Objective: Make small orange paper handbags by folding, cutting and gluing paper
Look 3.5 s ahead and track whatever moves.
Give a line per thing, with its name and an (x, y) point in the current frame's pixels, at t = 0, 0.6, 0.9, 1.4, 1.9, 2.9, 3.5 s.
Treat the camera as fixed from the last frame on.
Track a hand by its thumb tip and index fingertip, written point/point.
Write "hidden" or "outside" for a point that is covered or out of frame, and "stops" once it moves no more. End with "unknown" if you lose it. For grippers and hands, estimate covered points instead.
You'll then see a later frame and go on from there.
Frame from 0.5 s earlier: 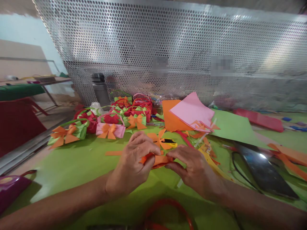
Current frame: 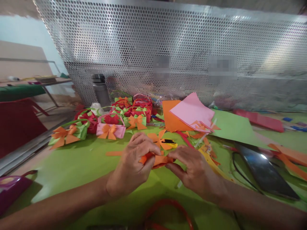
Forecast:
folded orange paper handbag: (157, 160) (158, 161) (158, 159) (163, 165) (160, 153) (160, 150) (158, 154)
left hand: (153, 150)/(160, 155) (152, 152)/(162, 155) (152, 148)/(162, 152) (159, 154)/(167, 161) (158, 147)/(165, 143) (167, 166)/(169, 164) (167, 170)/(162, 174)
right hand: (166, 163)/(167, 161) (166, 166)/(166, 163) (168, 163)/(165, 159) (173, 162)/(172, 170) (178, 154)/(178, 166) (176, 155)/(174, 162) (172, 160)/(172, 168)

